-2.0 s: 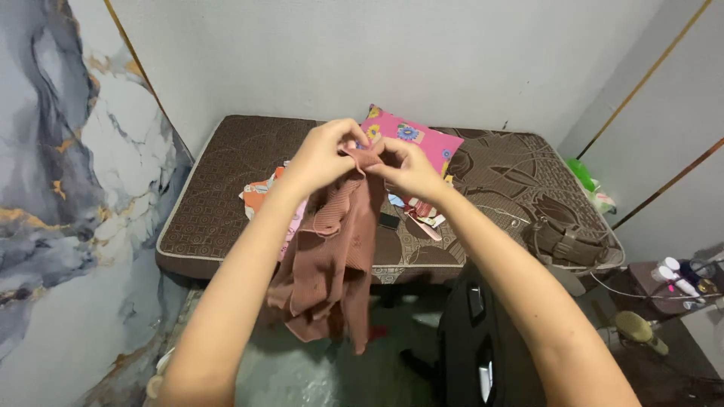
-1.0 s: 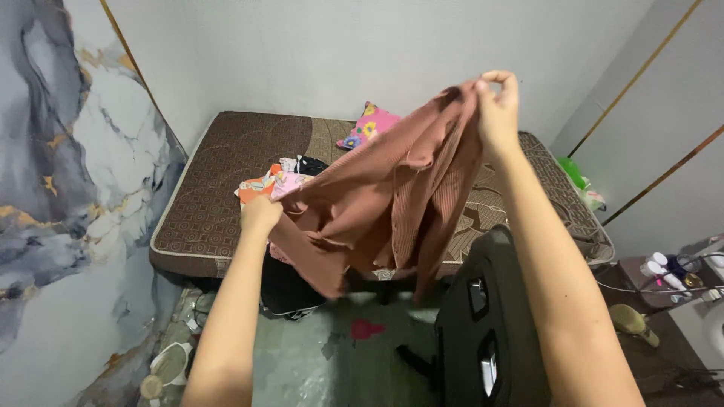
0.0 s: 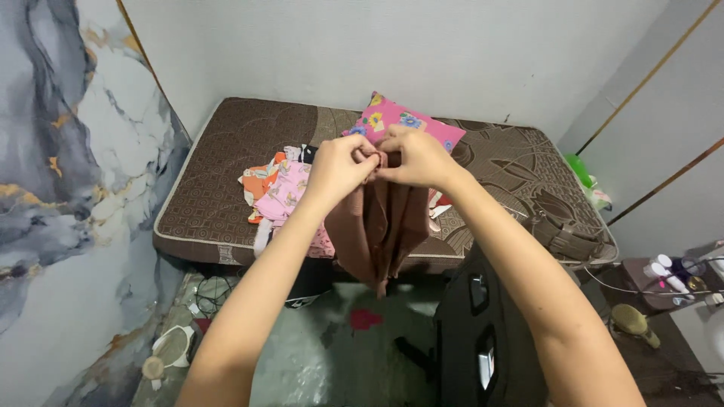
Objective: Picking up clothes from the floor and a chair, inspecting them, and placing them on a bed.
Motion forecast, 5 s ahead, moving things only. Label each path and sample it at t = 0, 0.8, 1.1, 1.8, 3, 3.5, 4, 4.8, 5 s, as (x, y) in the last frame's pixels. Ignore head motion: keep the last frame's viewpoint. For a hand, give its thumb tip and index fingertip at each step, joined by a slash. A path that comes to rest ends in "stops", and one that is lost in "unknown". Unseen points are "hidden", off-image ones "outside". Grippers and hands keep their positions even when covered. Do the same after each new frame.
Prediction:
brown ribbed cardigan: (379, 220) (381, 225) (382, 210) (348, 178) (358, 189) (376, 240) (394, 248) (376, 229) (382, 227)
left hand: (376, 157)/(371, 148) (367, 194)/(372, 179) (316, 169)/(302, 159) (276, 126)/(277, 118) (293, 117)/(298, 110) (343, 141)/(355, 144) (370, 133)/(368, 130) (359, 147)/(376, 113) (364, 145)/(378, 108)
right hand: (377, 178)/(382, 156) (380, 160)/(374, 152) (423, 146)/(424, 139) (458, 107)/(455, 92) (433, 115)/(423, 107) (409, 179)/(403, 182) (403, 178)/(388, 177) (387, 138)/(383, 134) (384, 141)/(385, 136)

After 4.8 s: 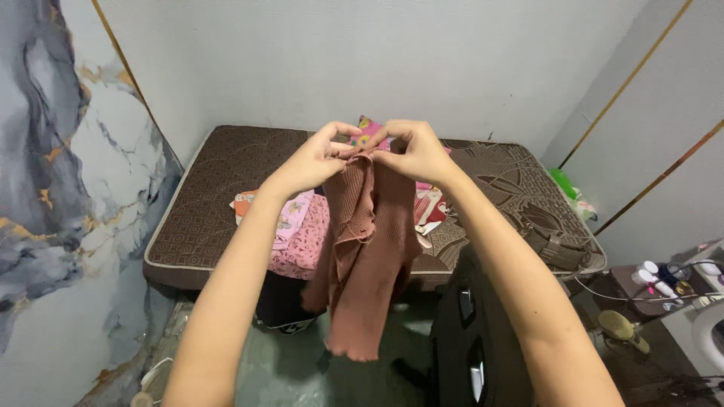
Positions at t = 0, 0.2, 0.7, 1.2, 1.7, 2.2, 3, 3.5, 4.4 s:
brown ribbed cardigan: (364, 243) (371, 241) (358, 235) (363, 231) (376, 219) (369, 207) (390, 203) (385, 191) (360, 196)
left hand: (346, 165)/(361, 133) (350, 163)/(362, 129) (358, 166)/(369, 131) (370, 180)/(362, 158) (356, 181)/(359, 155) (320, 199)/(329, 194) (380, 176)/(364, 163) (354, 208)/(352, 197) (253, 175)/(257, 163)
right hand: (372, 156)/(368, 152) (369, 159)/(370, 154) (366, 177)/(371, 163) (380, 133)/(377, 150) (391, 127)/(390, 141) (423, 116)/(418, 127) (401, 122)/(399, 132) (401, 110)/(407, 127) (428, 136)/(436, 126)

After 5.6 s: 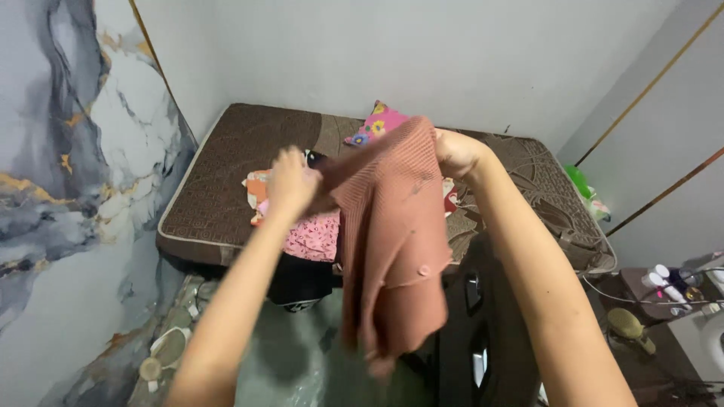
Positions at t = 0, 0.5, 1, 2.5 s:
brown ribbed cardigan: (390, 226) (386, 217) (380, 207) (371, 171)
left hand: (317, 176)/(305, 169) (346, 190)/(359, 203) (343, 188)/(340, 200) (322, 180)/(313, 168)
right hand: (413, 163)/(395, 152) (417, 176)/(391, 158) (422, 171)/(405, 165) (422, 80)/(417, 65)

